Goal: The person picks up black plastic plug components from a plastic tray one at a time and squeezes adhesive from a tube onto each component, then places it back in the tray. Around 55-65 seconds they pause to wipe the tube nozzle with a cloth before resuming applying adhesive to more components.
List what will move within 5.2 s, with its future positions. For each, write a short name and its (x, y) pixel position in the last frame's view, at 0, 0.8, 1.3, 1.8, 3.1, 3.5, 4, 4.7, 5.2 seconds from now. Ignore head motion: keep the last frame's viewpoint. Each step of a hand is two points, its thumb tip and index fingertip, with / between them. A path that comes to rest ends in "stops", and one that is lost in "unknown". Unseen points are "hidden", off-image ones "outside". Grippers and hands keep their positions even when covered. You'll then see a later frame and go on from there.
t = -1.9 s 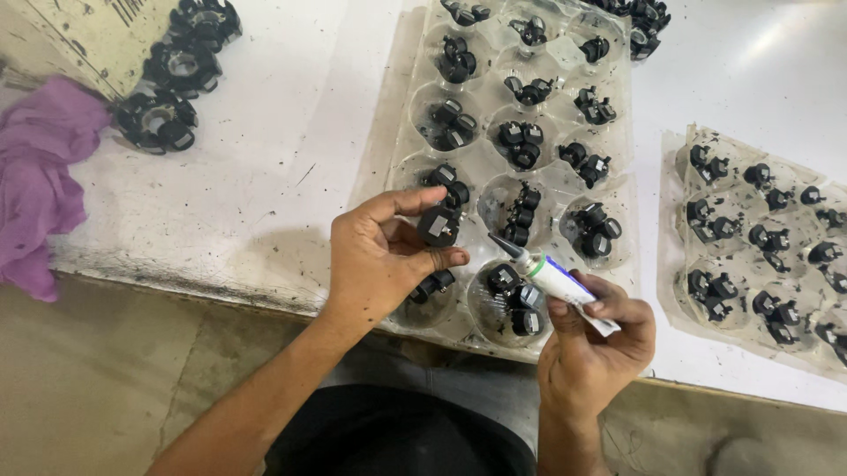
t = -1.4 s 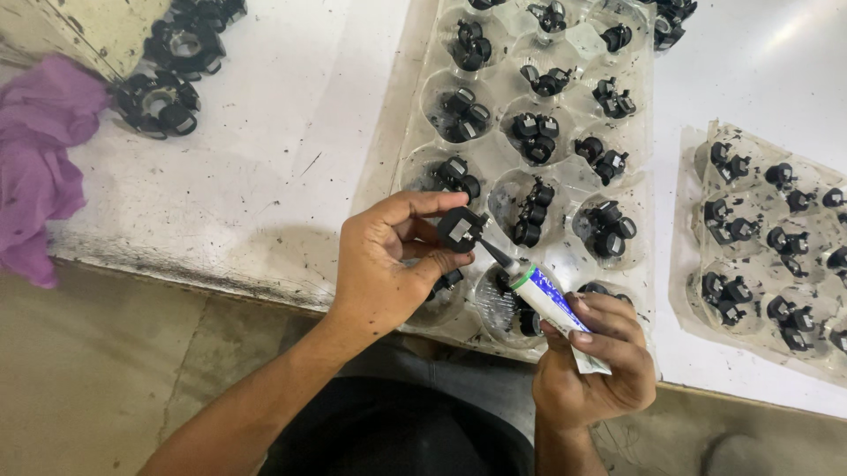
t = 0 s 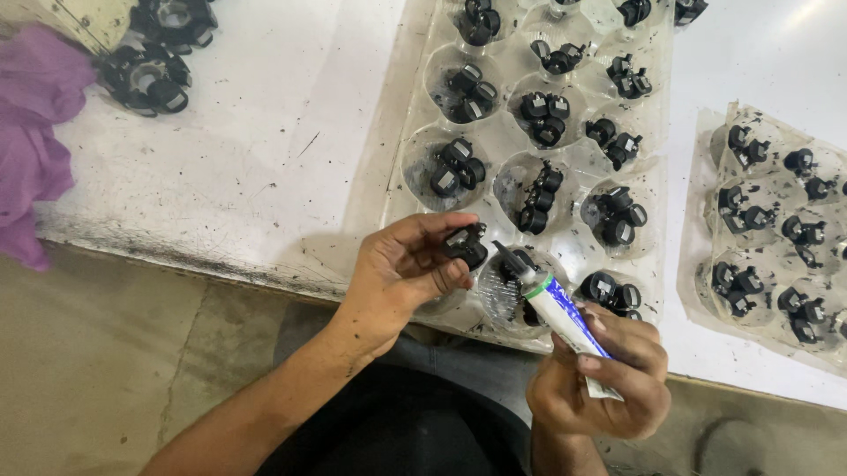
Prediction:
white and blue adhesive tube: (564, 320) (537, 311) (578, 310) (585, 312) (580, 295) (541, 326) (523, 328) (526, 327) (537, 327)
black plastic plug component: (464, 247) (470, 257) (416, 234) (419, 246) stops
black plastic plug component: (428, 271) (428, 271) (428, 271) (428, 271) (424, 255) (450, 259) (450, 254) (446, 255) (465, 278)
left hand: (464, 270)/(470, 225) (446, 265)/(469, 246) (394, 257)/(402, 221) (402, 261)/(406, 243) (445, 278)/(405, 242) (456, 285)/(461, 233) (452, 284)/(460, 227) (453, 284)/(454, 229) (459, 293)/(474, 260)
right hand: (557, 320)/(589, 356) (544, 314)/(565, 343) (578, 318)/(615, 347) (584, 322)/(623, 346) (578, 317)/(620, 320) (545, 333)/(579, 362) (536, 350)/(554, 359) (537, 343)/(554, 358) (547, 337)/(568, 365)

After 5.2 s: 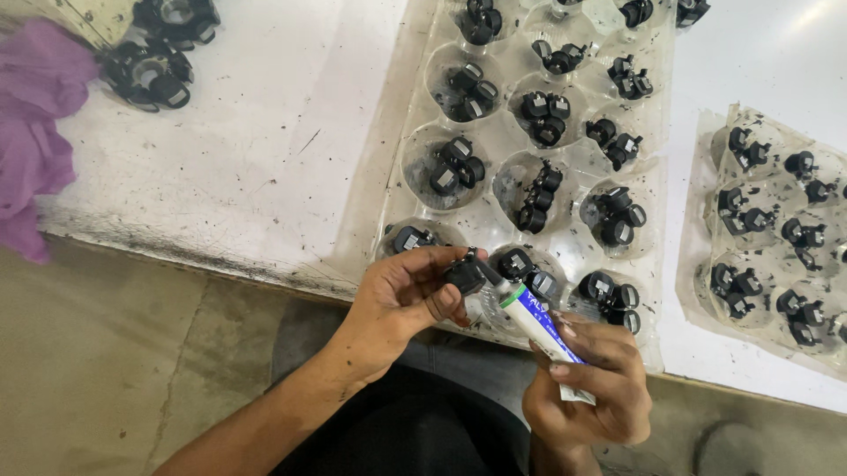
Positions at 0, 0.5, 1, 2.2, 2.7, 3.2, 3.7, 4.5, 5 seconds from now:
white and blue adhesive tube: (536, 325) (532, 327) (583, 332) (609, 340) (556, 283) (542, 323) (532, 330) (534, 328) (545, 330)
black plastic plug component: (464, 275) (457, 275) (403, 275) (413, 287) stops
black plastic plug component: (451, 258) (451, 258) (451, 258) (459, 261) (449, 213) (460, 250) (461, 254) (461, 254) (475, 276)
left hand: (459, 290)/(474, 257) (445, 285)/(469, 258) (376, 286)/(413, 259) (447, 275)/(479, 248) (445, 215)/(455, 181) (461, 276)/(467, 224) (460, 283)/(472, 225) (464, 279)/(471, 230) (467, 290)/(485, 257)
right hand: (546, 336)/(567, 363) (539, 336)/(561, 363) (585, 340)/(622, 373) (608, 351)/(647, 379) (562, 309)/(596, 299) (543, 333)/(580, 356) (547, 344)/(563, 365) (546, 337)/(564, 361) (548, 330)/(579, 362)

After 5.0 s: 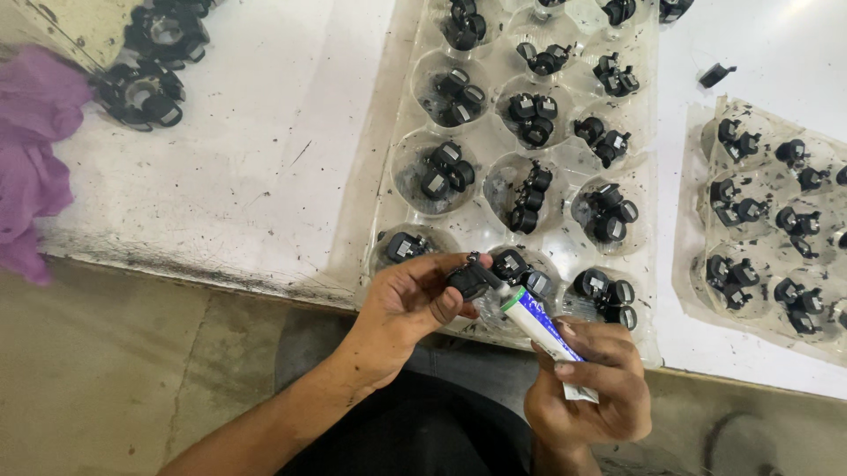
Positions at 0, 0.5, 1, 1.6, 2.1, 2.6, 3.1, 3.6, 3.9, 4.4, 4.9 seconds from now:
white and blue adhesive tube: (539, 329) (536, 327) (604, 326) (601, 324) (598, 317) (553, 335) (530, 341) (526, 345) (530, 343) (530, 344) (548, 341)
black plastic plug component: (467, 279) (461, 277) (435, 271) (439, 271) (439, 271) hidden hidden hidden hidden hidden hidden
black plastic plug component: (435, 185) (435, 185) (435, 185) (436, 181) (430, 200) (451, 255) (454, 256) (453, 260) (454, 260) (452, 255) (474, 281)
left hand: (459, 293)/(477, 260) (451, 286)/(472, 259) (443, 296)/(433, 258) (446, 203)/(418, 176) (436, 228)/(425, 164) (468, 286)/(464, 229) (447, 281)/(462, 228) (440, 286)/(464, 229) (446, 288)/(467, 230) (460, 286)/(464, 230) (470, 307)/(481, 261)
right hand: (542, 329)/(573, 360) (541, 332)/(572, 363) (602, 335)/(646, 369) (603, 339)/(645, 366) (606, 337)/(646, 351) (558, 346)/(595, 374) (540, 368)/(555, 386) (537, 364)/(553, 386) (538, 367)/(557, 389) (543, 366)/(560, 386) (557, 341)/(588, 382)

